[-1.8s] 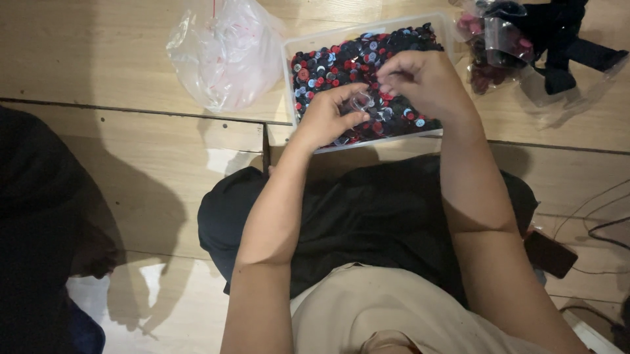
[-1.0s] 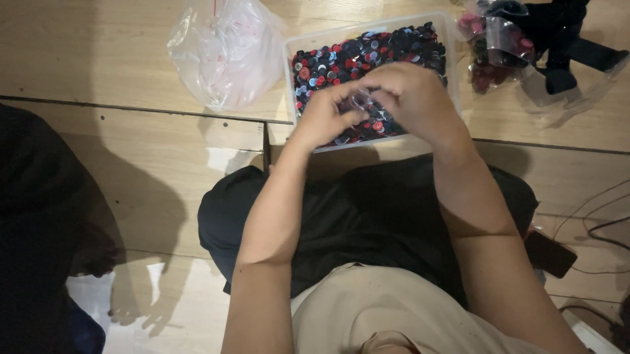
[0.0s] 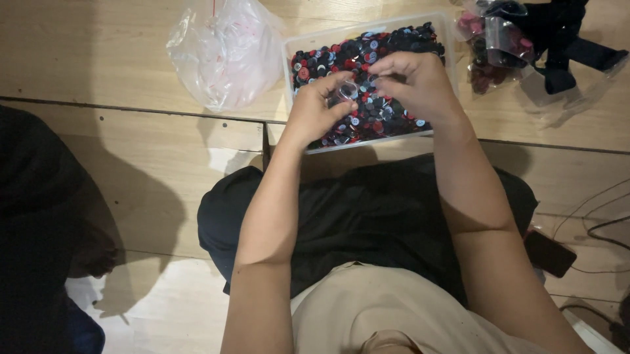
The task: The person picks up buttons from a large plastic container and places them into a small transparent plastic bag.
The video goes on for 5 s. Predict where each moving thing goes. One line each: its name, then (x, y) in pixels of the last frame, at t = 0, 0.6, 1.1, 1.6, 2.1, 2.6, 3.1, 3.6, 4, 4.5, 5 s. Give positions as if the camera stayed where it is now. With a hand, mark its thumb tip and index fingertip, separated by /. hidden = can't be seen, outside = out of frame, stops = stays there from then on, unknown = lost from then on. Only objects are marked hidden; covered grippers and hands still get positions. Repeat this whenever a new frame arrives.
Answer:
small clear zip bag: (345, 92) (335, 82) (337, 84) (353, 97) (358, 99) (353, 96) (342, 86) (349, 92) (357, 98) (337, 82) (336, 83)
left hand: (355, 106)/(353, 74) (350, 93)/(344, 62) (350, 95)/(345, 66) (367, 111)/(363, 78) (369, 114)/(367, 81) (367, 110)/(365, 77) (355, 98)/(349, 66) (361, 107)/(358, 74) (367, 115)/(367, 82) (352, 94)/(350, 64) (349, 95)/(346, 64)
right hand: (377, 78)/(369, 71) (372, 76)/(366, 72) (385, 74)/(378, 69) (387, 76)/(379, 70) (375, 87)/(365, 86) (383, 79)/(375, 76) (378, 97)/(375, 96) (385, 79)/(376, 75) (375, 83)/(360, 79) (389, 98)/(381, 100) (395, 81)/(388, 63)

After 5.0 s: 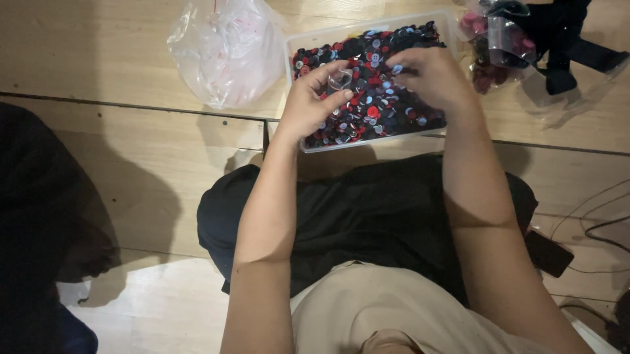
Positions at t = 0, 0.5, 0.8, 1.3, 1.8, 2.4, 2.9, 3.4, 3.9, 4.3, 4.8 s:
small clear zip bag: (337, 82) (340, 84) (348, 89) (357, 104) (314, 61) (344, 90) (327, 73) (352, 92) (359, 95) (358, 81) (359, 86)
left hand: (350, 94)/(347, 63) (355, 97)/(351, 65) (360, 106)/(358, 73) (368, 122)/(376, 90) (319, 71)/(313, 40) (356, 102)/(356, 70) (340, 85)/(335, 54) (364, 106)/(363, 74) (371, 108)/(370, 76) (359, 90)/(356, 64) (357, 83)/(359, 84)
right hand: (396, 80)/(389, 62) (383, 86)/(385, 78) (398, 68)/(391, 66) (378, 89)/(359, 80) (383, 74)/(379, 84) (377, 68)/(377, 70) (361, 92)/(351, 90) (390, 82)/(382, 74) (376, 86)/(369, 80) (371, 81)/(370, 75) (366, 80)/(371, 69)

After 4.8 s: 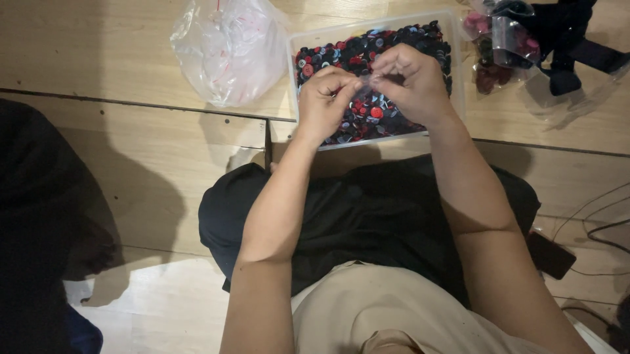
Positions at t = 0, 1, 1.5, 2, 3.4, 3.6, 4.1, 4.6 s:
small clear zip bag: (362, 87) (511, 27) stops
small clear zip bag: hidden hidden (188, 37) (170, 45) (347, 67) (362, 79) (355, 84) (351, 77)
left hand: (361, 83)/(363, 84) (261, 75)/(248, 75) (218, 42)/(223, 57) (168, 56)/(182, 57) (339, 70)/(319, 48) (360, 104)/(364, 51) (347, 87)/(356, 64) (350, 78)/(353, 63)
right hand: (369, 80)/(374, 69) (434, 50)/(431, 51) (386, 87)/(383, 74) (385, 87)/(384, 73) (369, 73)/(367, 79) (368, 77)/(370, 87) (352, 95)/(353, 94) (355, 90)/(345, 84)

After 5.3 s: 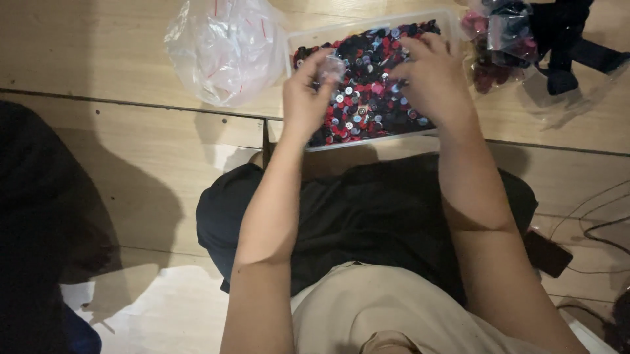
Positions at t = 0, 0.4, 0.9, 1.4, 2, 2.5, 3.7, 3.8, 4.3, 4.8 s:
small clear zip bag: (330, 70) (348, 79) (346, 78) (313, 65) (330, 84) (346, 93) (345, 80) (351, 83) (344, 75) (352, 83)
left hand: (336, 77)/(332, 50) (356, 82)/(348, 59) (360, 85)/(349, 55) (327, 70)/(317, 46) (346, 87)/(341, 71) (366, 101)/(360, 88) (350, 90)/(348, 66) (356, 92)/(356, 69) (350, 85)/(349, 62) (356, 94)/(355, 69)
right hand: (407, 90)/(389, 81) (352, 101)/(368, 107) (358, 101)/(368, 106) (375, 100)/(341, 82) (358, 119)/(357, 120) (380, 75)/(380, 79) (383, 69)/(378, 73) (379, 68)/(376, 66) (383, 77)/(379, 78) (380, 76)/(376, 73)

